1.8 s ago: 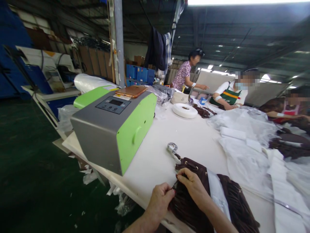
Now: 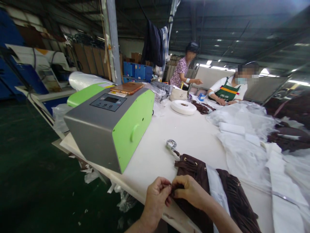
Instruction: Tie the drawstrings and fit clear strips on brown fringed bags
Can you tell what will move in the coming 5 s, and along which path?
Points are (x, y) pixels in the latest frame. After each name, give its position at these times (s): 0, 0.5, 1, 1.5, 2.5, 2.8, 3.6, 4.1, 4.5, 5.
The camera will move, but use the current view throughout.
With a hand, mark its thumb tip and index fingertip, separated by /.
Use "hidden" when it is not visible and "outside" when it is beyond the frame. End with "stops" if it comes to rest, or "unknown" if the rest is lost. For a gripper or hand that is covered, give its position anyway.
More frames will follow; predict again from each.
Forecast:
brown fringed bag: (212, 195) (213, 196) (212, 196) (213, 195) (213, 193) (213, 197) (215, 205) (227, 213) (214, 207) (224, 210)
left hand: (173, 185)/(168, 185) (170, 186)/(168, 184) (170, 187)/(168, 183) (170, 188)/(167, 183) (173, 188)/(168, 196) (172, 195)/(167, 199) (161, 173)/(157, 172) (225, 196)/(239, 195) (243, 188)/(252, 196) (262, 195)/(270, 199)
right hand: (174, 195)/(172, 194) (175, 196)/(171, 191) (177, 194)/(168, 188) (175, 196)/(168, 184) (177, 197)/(168, 186) (178, 194)/(169, 186) (167, 199)/(161, 194) outside/(235, 214) unknown

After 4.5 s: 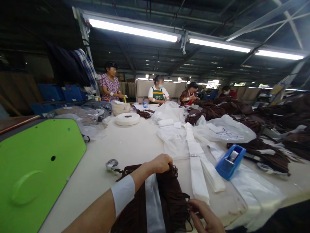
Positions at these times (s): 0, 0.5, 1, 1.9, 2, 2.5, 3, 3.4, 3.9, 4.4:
brown fringed bag: (151, 202) (154, 200) (154, 202) (153, 201) (154, 201) (153, 202) (152, 200) (157, 196) (159, 176) (156, 182)
left hand: (166, 169)/(172, 170) (172, 166)/(176, 166) (172, 175)/(178, 173) (169, 161)/(173, 160) (164, 158)/(167, 157) (164, 165)/(173, 157) (180, 198)/(184, 199) (186, 186)/(182, 185) (189, 193)/(182, 193) (182, 172)/(177, 178)

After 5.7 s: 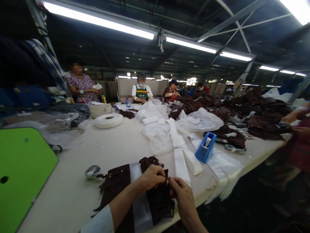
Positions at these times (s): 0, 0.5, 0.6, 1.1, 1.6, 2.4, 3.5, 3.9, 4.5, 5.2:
left hand: (165, 180)/(164, 180) (162, 165)/(161, 167) (160, 160)/(159, 166) (169, 176)/(168, 181) (157, 164)/(158, 169) (161, 173)/(162, 178) (165, 180)/(165, 183) (157, 166)/(160, 162) (170, 207)/(167, 199) (163, 177)/(164, 185)
right hand: (170, 178)/(169, 183) (173, 176)/(172, 183) (174, 176)/(174, 182) (172, 178)/(172, 175) (174, 181)/(173, 182) (169, 177)/(169, 176) (169, 182)/(169, 186) (169, 180)/(169, 179) (172, 203)/(170, 202) (178, 196)/(178, 198)

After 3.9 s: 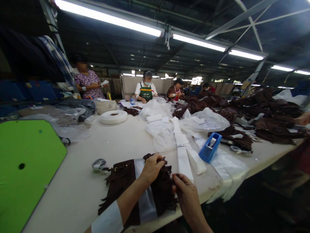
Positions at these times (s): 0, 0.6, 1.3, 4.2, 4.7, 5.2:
brown fringed bag: (141, 192) (137, 190) (138, 189) (138, 193) (135, 191) (129, 184)
coiled strap in clear wrap: (99, 165) (99, 165) (99, 165) (99, 165) (91, 180) (82, 197)
left hand: (161, 163)/(164, 160) (173, 204)/(170, 196) (167, 175)/(167, 182) (138, 188)/(139, 174) (127, 167)/(127, 160) (88, 204)/(92, 210)
right hand: (173, 178)/(173, 176) (175, 200)/(173, 199) (181, 193)/(181, 196) unknown

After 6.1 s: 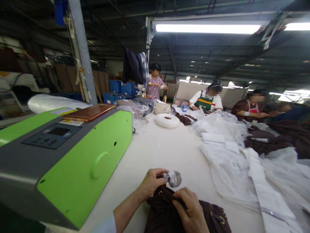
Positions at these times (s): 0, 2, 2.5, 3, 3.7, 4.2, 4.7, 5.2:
brown fringed bag: (184, 214) (186, 195) (185, 198) (183, 200) (194, 211) (192, 212) (179, 221) outside
coiled strap in clear wrap: (173, 179) (165, 198) (165, 201) (166, 202) hidden hidden hidden hidden
left hand: (167, 181)/(169, 174) (160, 197)/(167, 186) (162, 205)/(170, 198) (165, 204)/(172, 204) (159, 229)/(158, 222) (166, 227)/(167, 231) (166, 232)/(171, 215) (189, 189)/(180, 179)

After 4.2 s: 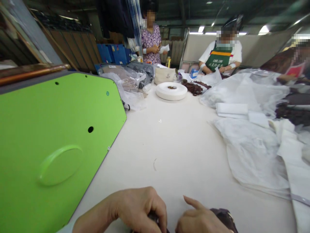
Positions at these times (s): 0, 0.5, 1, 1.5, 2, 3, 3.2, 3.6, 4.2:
brown fringed bag: (203, 224) outside outside outside outside outside outside outside outside
left hand: outside outside/(171, 223) (201, 197)/(186, 176) (182, 185)/(175, 176) (175, 195)/(168, 191) outside outside outside outside

